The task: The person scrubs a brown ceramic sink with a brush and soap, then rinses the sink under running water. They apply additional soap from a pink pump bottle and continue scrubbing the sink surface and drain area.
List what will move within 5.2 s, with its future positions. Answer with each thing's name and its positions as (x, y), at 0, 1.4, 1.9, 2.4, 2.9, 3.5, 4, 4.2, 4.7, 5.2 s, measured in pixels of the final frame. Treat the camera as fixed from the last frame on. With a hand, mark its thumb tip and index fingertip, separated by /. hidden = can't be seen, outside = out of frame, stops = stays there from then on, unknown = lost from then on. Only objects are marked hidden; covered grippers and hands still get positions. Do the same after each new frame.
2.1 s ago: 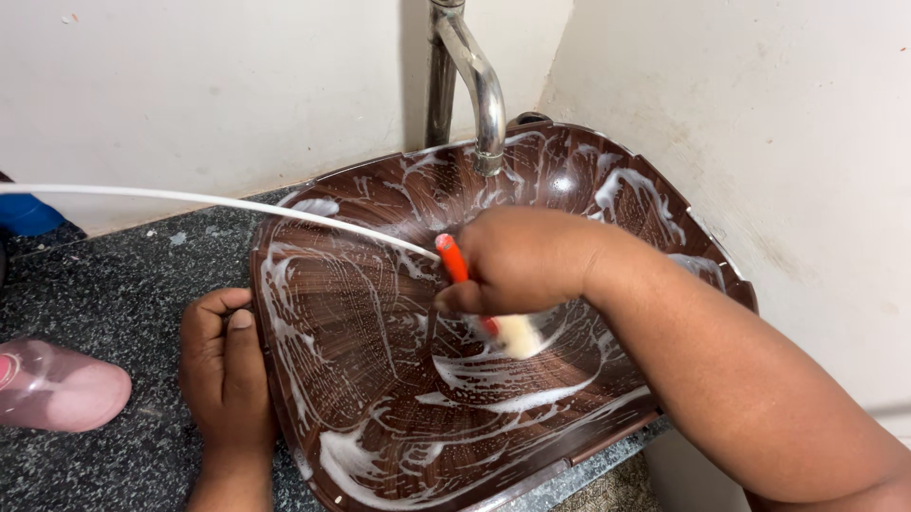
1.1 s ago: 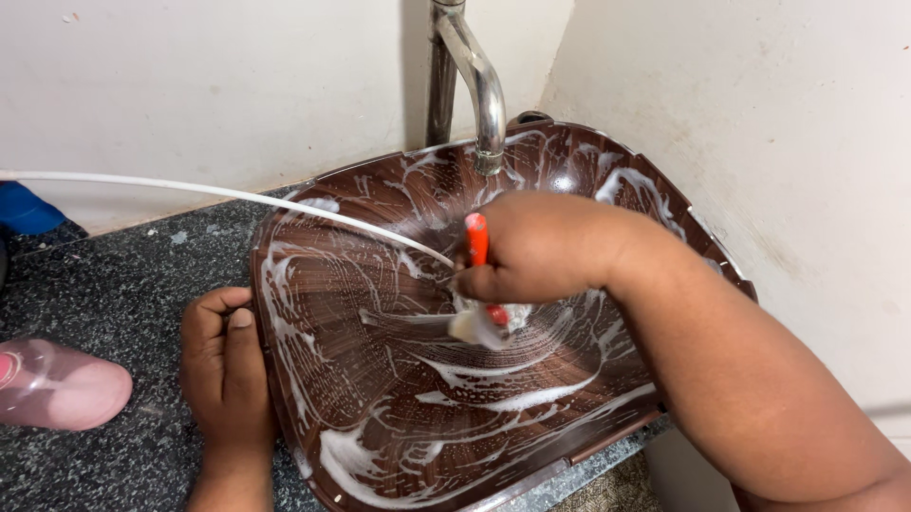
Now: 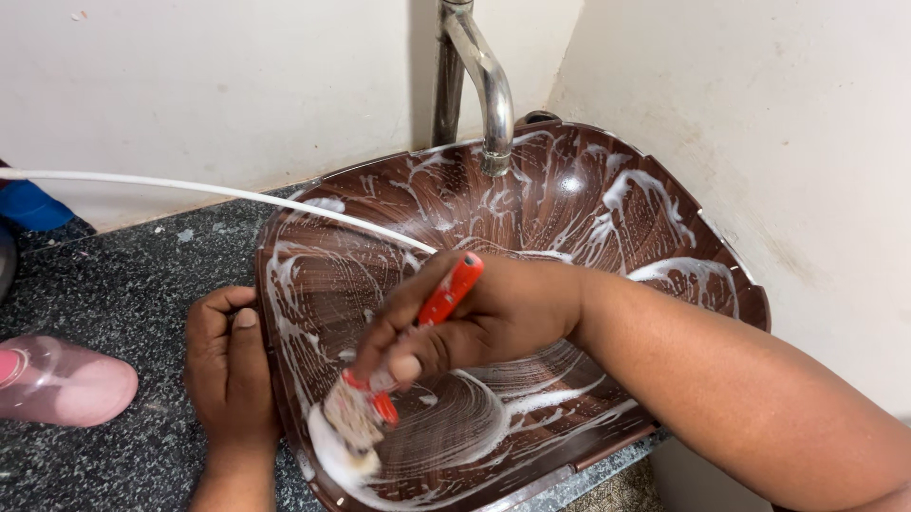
red-handled paintbrush: (391, 363) (376, 321) (419, 271) (409, 278) (374, 291) (392, 318) (403, 298) (408, 305) (394, 282) (515, 225)
left hand: (245, 313)/(251, 298) (239, 315)/(247, 299) (243, 312)/(252, 297) (242, 311)/(252, 297) (241, 314)/(249, 295) (357, 109)/(366, 79) (484, 9)/outside (497, 8)/outside (367, 92)/(338, 13) (189, 287)/(169, 268)
right hand: (397, 373)/(361, 375) (383, 359)/(347, 339) (403, 255)/(419, 258) (430, 264)/(417, 271) (419, 294)/(397, 290) (426, 397)/(407, 357) (449, 374)/(411, 338) (445, 366)/(414, 338) (404, 343)/(418, 310) (473, 214)/(514, 214)

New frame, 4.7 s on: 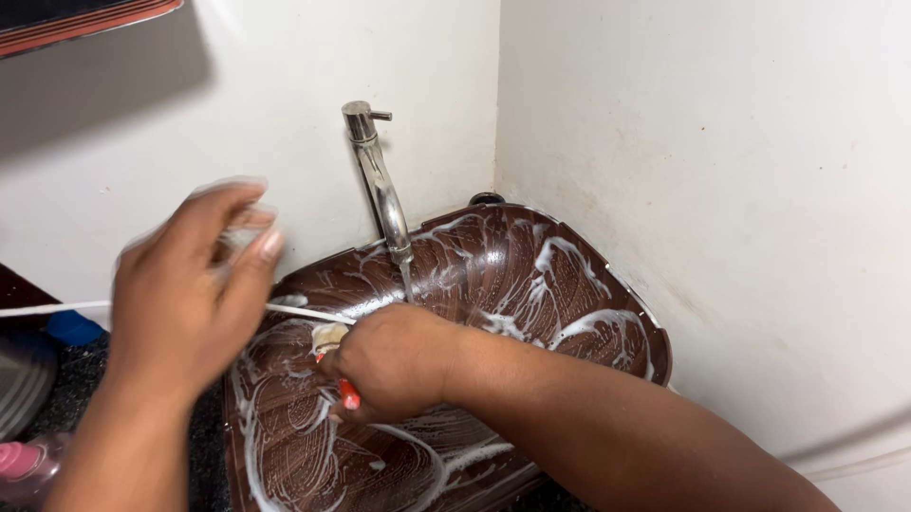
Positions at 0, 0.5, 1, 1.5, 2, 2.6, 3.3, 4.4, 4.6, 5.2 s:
red-handled paintbrush: (335, 367) (397, 315) (388, 297) (358, 341) (476, 378) (242, 389) (244, 393) (522, 324) (476, 282) (514, 197)
left hand: (271, 240)/(249, 192) (183, 389)/(169, 375) (232, 384)/(229, 369) (237, 381)/(239, 368) (244, 379)/(238, 360) (242, 378)/(237, 360) (243, 378)/(246, 364) (251, 380)/(250, 362) stops
right hand: (341, 419)/(361, 388) (356, 313)/(402, 305) (390, 314)/(409, 289) (369, 353)/(383, 344) (493, 384)/(519, 380) (232, 391)/(257, 389) (222, 405)/(249, 404) (531, 305)/(521, 304) (464, 252)/(468, 255) (507, 185)/(517, 175)

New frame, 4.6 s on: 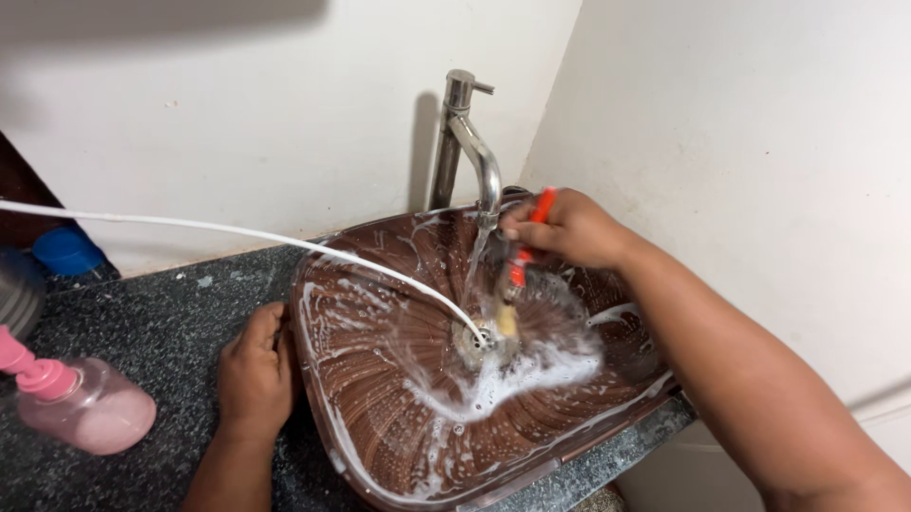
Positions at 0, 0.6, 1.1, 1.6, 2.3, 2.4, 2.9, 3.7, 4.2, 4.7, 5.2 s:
red-handled paintbrush: (521, 263) (571, 193) (583, 186) (550, 205) (580, 235) (572, 249) (597, 223) (545, 219) (505, 281) (549, 207) (540, 191)
right hand: (518, 233)/(515, 238) (568, 180)/(575, 174) (580, 169)/(594, 163) (544, 190)/(557, 180) (564, 211)/(578, 207) (552, 222)/(560, 219) (596, 192)/(605, 195) (536, 198)/(547, 201) (504, 253)/(498, 248) (556, 193)/(557, 193) (553, 175)/(558, 180)

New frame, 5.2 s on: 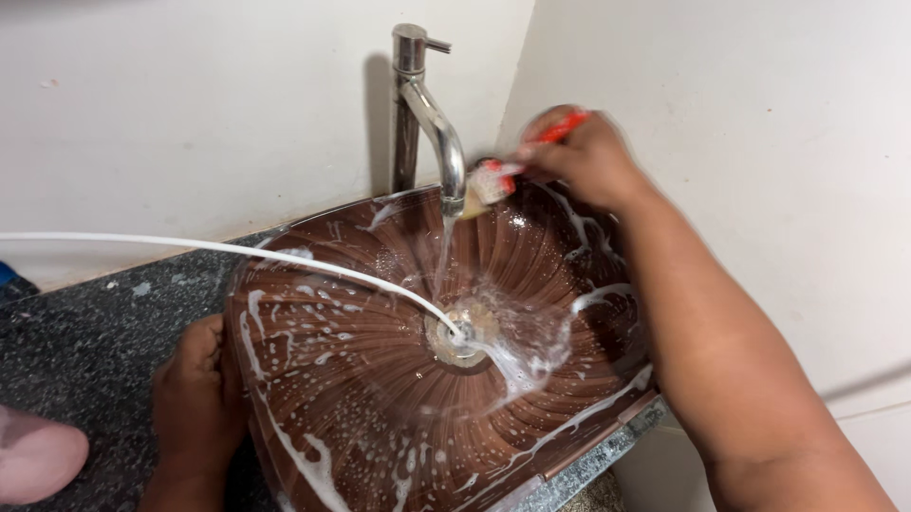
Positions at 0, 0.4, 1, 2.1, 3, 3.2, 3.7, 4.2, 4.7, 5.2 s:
red-handled paintbrush: (512, 166) (463, 180) (491, 169) (675, 299) (384, 400) (278, 370) (512, 432) (249, 304) (350, 493) (487, 324)
right hand: (526, 148)/(531, 153) (475, 164)/(477, 161) (499, 175)/(507, 167) (678, 282)/(676, 284) (390, 418)/(407, 402) (261, 386)/(287, 367) (526, 462)/(517, 455) (218, 312)/(228, 317) outside (494, 304)/(493, 301)

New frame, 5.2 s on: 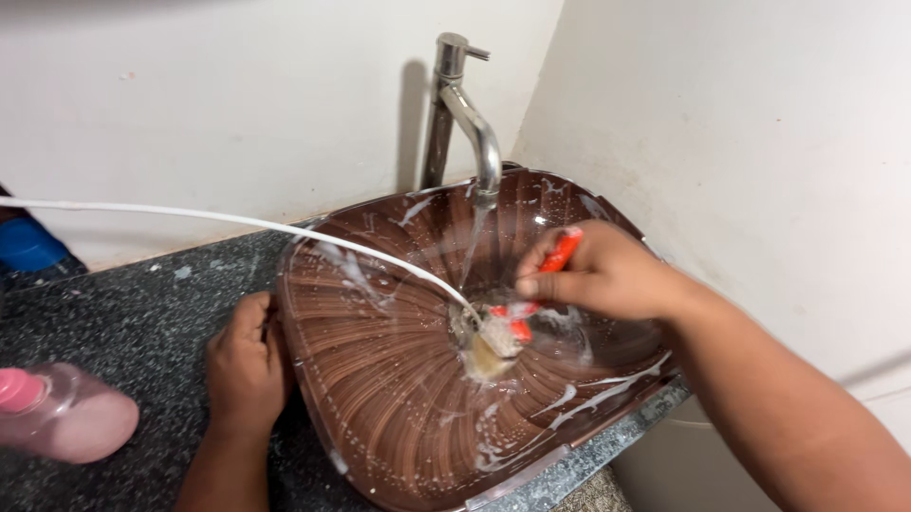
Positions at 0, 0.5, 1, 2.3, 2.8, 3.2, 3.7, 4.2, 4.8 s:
red-handled paintbrush: (520, 309) (637, 253) (689, 254) (554, 319) (331, 256) (335, 313) (568, 329) (506, 199) (550, 168)
right hand: (528, 289)/(525, 289) (641, 235)/(653, 243) (689, 232)/(706, 242) (532, 316)/(567, 326) (305, 256)/(323, 248) (347, 334)/(341, 331) (581, 310)/(573, 313) (524, 191)/(518, 190) (558, 146)/(561, 152)

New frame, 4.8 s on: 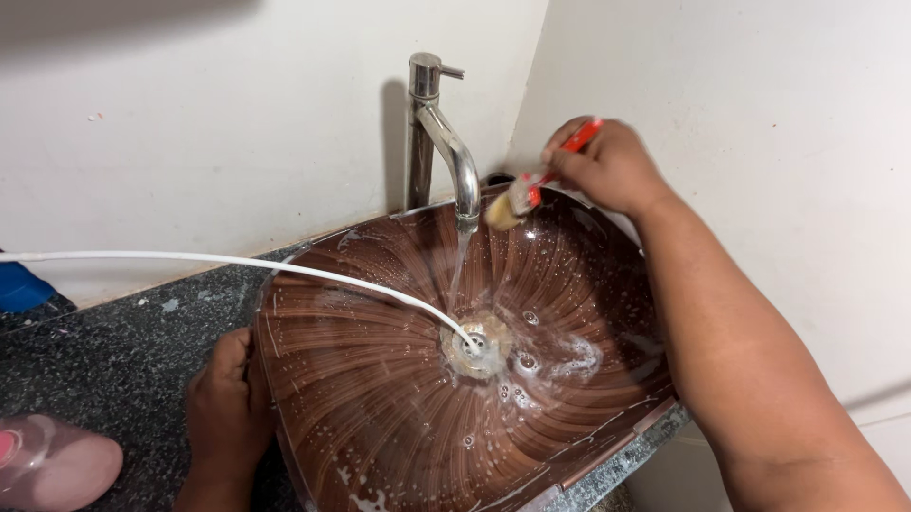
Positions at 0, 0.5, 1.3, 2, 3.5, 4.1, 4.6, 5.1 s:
red-handled paintbrush: (539, 179) (518, 179) (578, 180) (491, 320) (541, 293) (528, 307) (513, 221) (509, 293)
left hand: (265, 344)/(263, 341) (263, 348)/(258, 342) (265, 351)/(259, 341) (260, 358)/(252, 344) (218, 350)/(205, 339) (503, 107)/(468, 103) (456, 109)/(448, 100) outside
right hand: (546, 156)/(550, 161) (526, 160)/(547, 175) (572, 152)/(590, 162) (481, 300)/(478, 304) (496, 291)/(508, 282) (506, 290)/(512, 298) (501, 213)/(499, 215) (481, 277)/(493, 276)

